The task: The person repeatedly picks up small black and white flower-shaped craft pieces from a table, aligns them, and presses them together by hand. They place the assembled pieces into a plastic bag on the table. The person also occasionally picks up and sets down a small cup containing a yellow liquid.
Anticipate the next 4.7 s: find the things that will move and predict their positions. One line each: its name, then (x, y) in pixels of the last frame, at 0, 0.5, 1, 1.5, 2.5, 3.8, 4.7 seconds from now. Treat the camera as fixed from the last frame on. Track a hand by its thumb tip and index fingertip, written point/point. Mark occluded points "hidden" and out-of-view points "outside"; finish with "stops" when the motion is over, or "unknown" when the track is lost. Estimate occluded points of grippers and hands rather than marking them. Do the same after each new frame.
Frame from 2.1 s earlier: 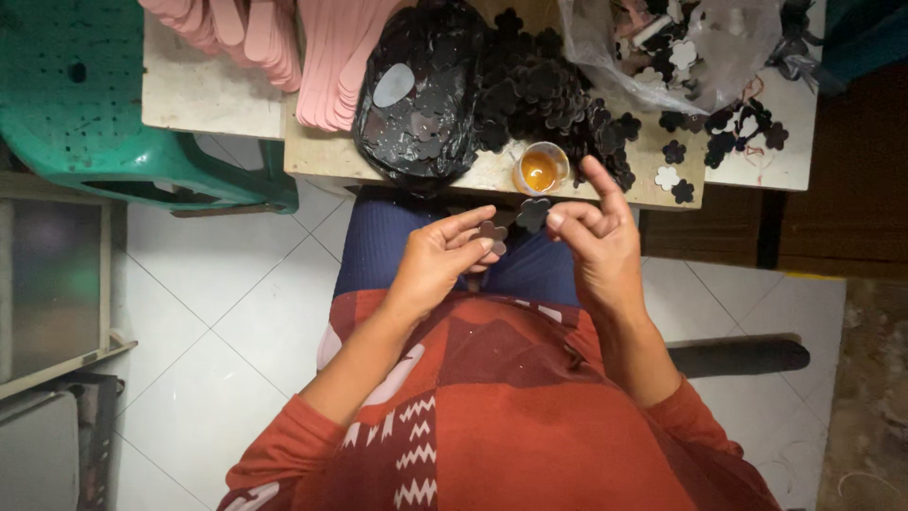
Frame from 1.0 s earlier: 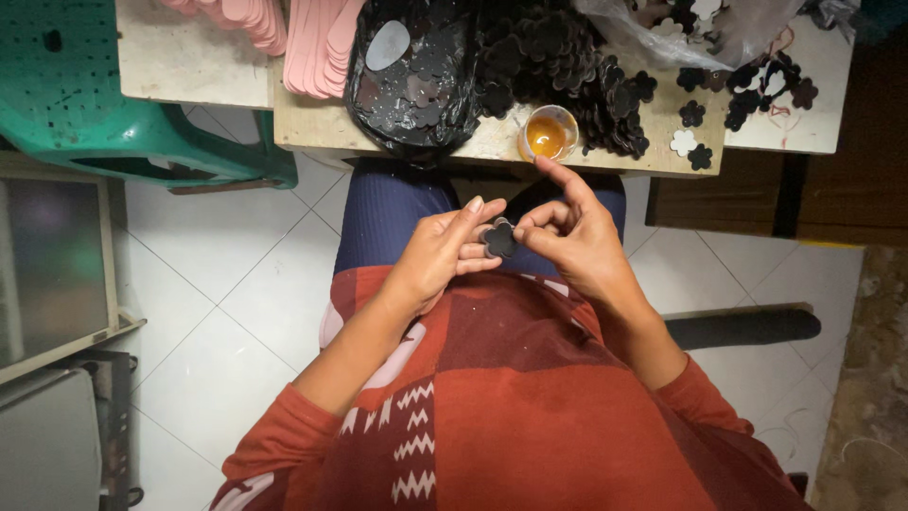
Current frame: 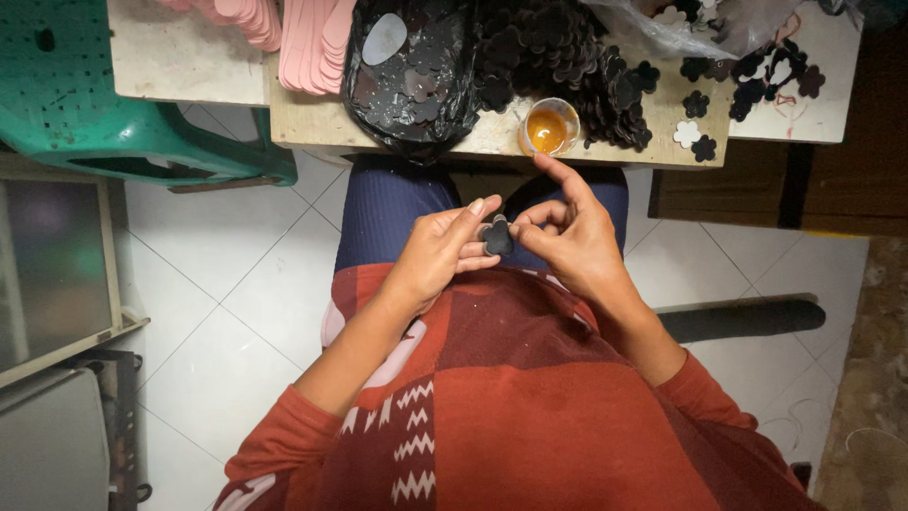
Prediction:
black flower piece: (497, 237) (495, 228) (498, 224) (498, 226) (501, 229) (511, 234) (620, 96)
left hand: (475, 206)/(498, 203) (498, 233)/(497, 190) (492, 228)/(480, 181) (493, 230)/(483, 188) (494, 231)/(486, 188) (489, 223)/(489, 196) (463, 229)/(467, 209)
right hand: (518, 230)/(539, 159) (517, 227)/(542, 154) (515, 229)/(538, 162) (510, 233)/(532, 166) (517, 229)/(531, 170) (506, 245)/(528, 181) (661, 98)/(742, 54)

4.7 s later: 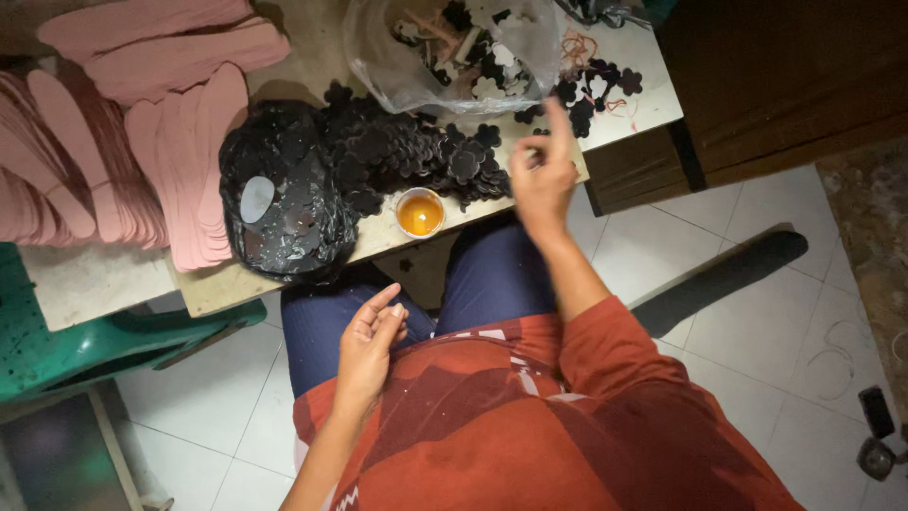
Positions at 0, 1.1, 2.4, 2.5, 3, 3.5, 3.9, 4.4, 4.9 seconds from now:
black-and-white flower piece: hidden hidden (543, 180) (541, 179) (550, 177) (446, 279) (426, 275) (411, 272) (407, 293)
left hand: (397, 310)/(398, 289) (416, 310)/(417, 290) (425, 312)/(427, 291) (425, 309)/(426, 289) (428, 308)/(429, 286) (433, 282)/(433, 259) (414, 285)/(425, 278) (400, 284)/(407, 277) (399, 297)/(389, 273)
right hand: (514, 140)/(556, 87) (536, 63)/outside (555, 165)/(593, 106) (552, 170)/(586, 110) (556, 180)/(584, 129) (458, 281)/(478, 213) (435, 325)/(439, 275) (453, 264)/(466, 211) (419, 243)/(432, 211)

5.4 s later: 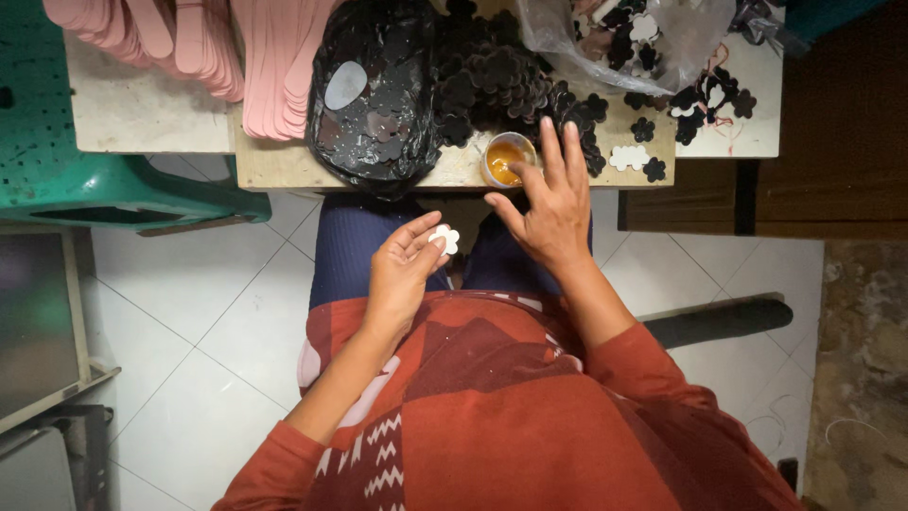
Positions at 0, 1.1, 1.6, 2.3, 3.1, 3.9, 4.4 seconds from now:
black-and-white flower piece: (444, 240) (473, 236) (474, 239) (479, 245) (476, 240) (472, 236) (464, 218)
brown flower piece: hidden hidden hidden hidden hidden (374, 115) (465, 236)
left hand: (441, 240)/(438, 216) (454, 235)/(458, 205) (455, 237)/(460, 207) (461, 241)/(466, 212) (382, 151)/(382, 143) (378, 113)/(369, 92) (458, 228)/(466, 222)
right hand: (490, 197)/(517, 170) (511, 259)/(498, 243) (499, 259)/(484, 243) (508, 250)/(509, 214) (495, 243)/(505, 203) (491, 241)/(499, 198) (481, 219)/(503, 175)

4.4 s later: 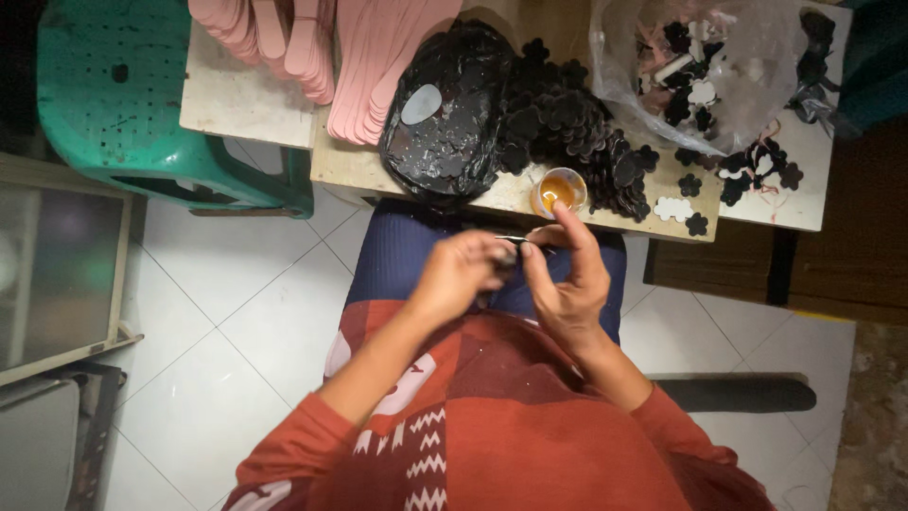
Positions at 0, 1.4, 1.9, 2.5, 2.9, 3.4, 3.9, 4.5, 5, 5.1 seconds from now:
black-and-white flower piece: (514, 241) (517, 279) (512, 280) (513, 276) (510, 271) (517, 272) stops
left hand: (500, 252)/(507, 248) (487, 253)/(510, 242) (487, 257)/(507, 246) (504, 268)/(507, 243) (502, 264)/(506, 232) (502, 271)/(494, 233) (504, 271)/(496, 236) (482, 252)/(478, 232) (502, 280)/(501, 255) (501, 283)/(500, 257)
right hand: (529, 245)/(559, 207) (534, 277)/(553, 221) (528, 277)/(548, 222) (525, 273)/(547, 218) (533, 270)/(554, 222) (522, 281)/(545, 224) (523, 281)/(546, 222) (532, 278)/(549, 226) (519, 286)/(537, 233) (517, 284)/(537, 232)

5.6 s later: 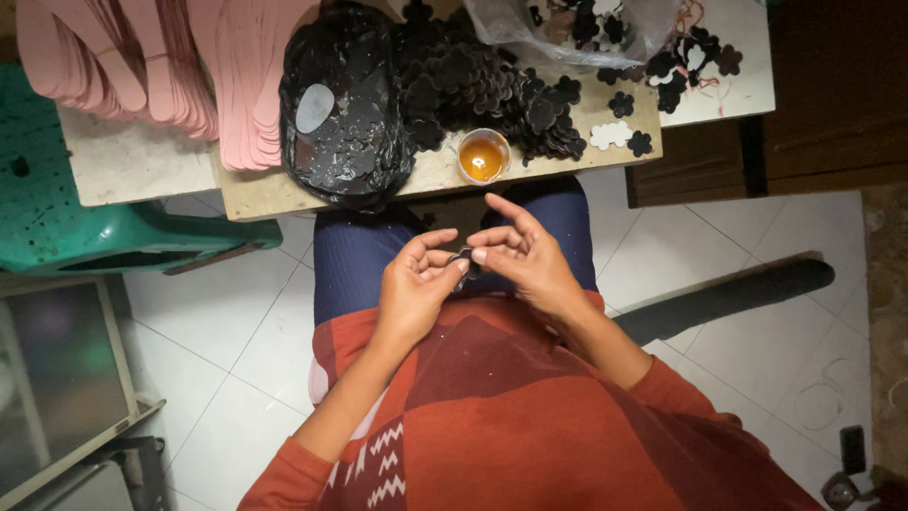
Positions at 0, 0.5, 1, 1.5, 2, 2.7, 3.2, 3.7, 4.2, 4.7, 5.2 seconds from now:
black-and-white flower piece: (467, 258) (473, 257) (548, 132) (545, 109) stops
brown flower piece: (467, 257) (469, 258) (538, 138) hidden hidden hidden hidden hidden hidden hidden hidden
black-and-white flower piece: (602, 136) (602, 136) (602, 136) (602, 136) (613, 139) (512, 272) (477, 252) (484, 267) (486, 267) (486, 267) (478, 270)
left hand: (463, 263)/(455, 234) (460, 255)/(454, 231) (426, 247)/(425, 226) (429, 253)/(431, 235) (436, 252)/(436, 232) (496, 278)/(476, 252) (465, 250)/(470, 225) (473, 260)/(478, 226) (474, 262)/(476, 227) (469, 258)/(470, 225) (464, 261)/(465, 230)
right hand: (481, 255)/(490, 201) (478, 268)/(488, 208) (535, 133)/(580, 82) (609, 148)/(661, 102) (590, 152)/(647, 95) (522, 275)/(567, 220) (527, 262)/(512, 239) (506, 280)/(493, 262) (511, 284)/(496, 264) (551, 267)/(543, 254) (510, 264)/(517, 234)

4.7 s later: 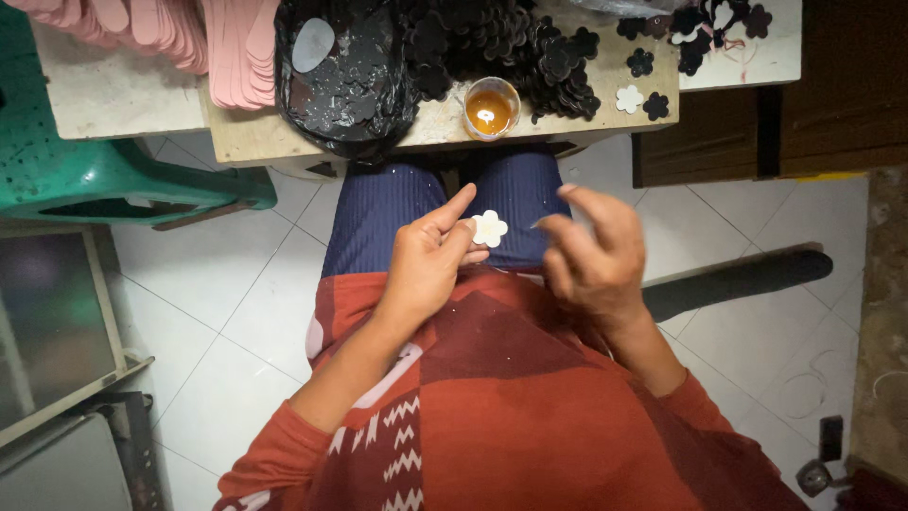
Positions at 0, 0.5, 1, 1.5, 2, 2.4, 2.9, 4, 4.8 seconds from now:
black-and-white flower piece: (488, 229) (483, 233) (464, 230) (460, 230) (456, 227) (463, 227) (469, 223) (467, 227) (480, 210)
left hand: (470, 221)/(473, 187) (465, 225)/(467, 192) (447, 223)/(451, 192) (442, 221)/(446, 191) (439, 220)/(442, 190) (448, 220)/(450, 190) (451, 216)/(453, 185) (448, 220)/(452, 188) (312, 102)/(309, 81)
right hand: (556, 232)/(549, 217) (513, 227)/(524, 193) (474, 158)/(496, 126) (478, 150)/(503, 126) (491, 158)/(516, 121) (493, 183)/(514, 141) (511, 239)/(497, 221) (523, 218)/(540, 180) (500, 214)/(522, 162)

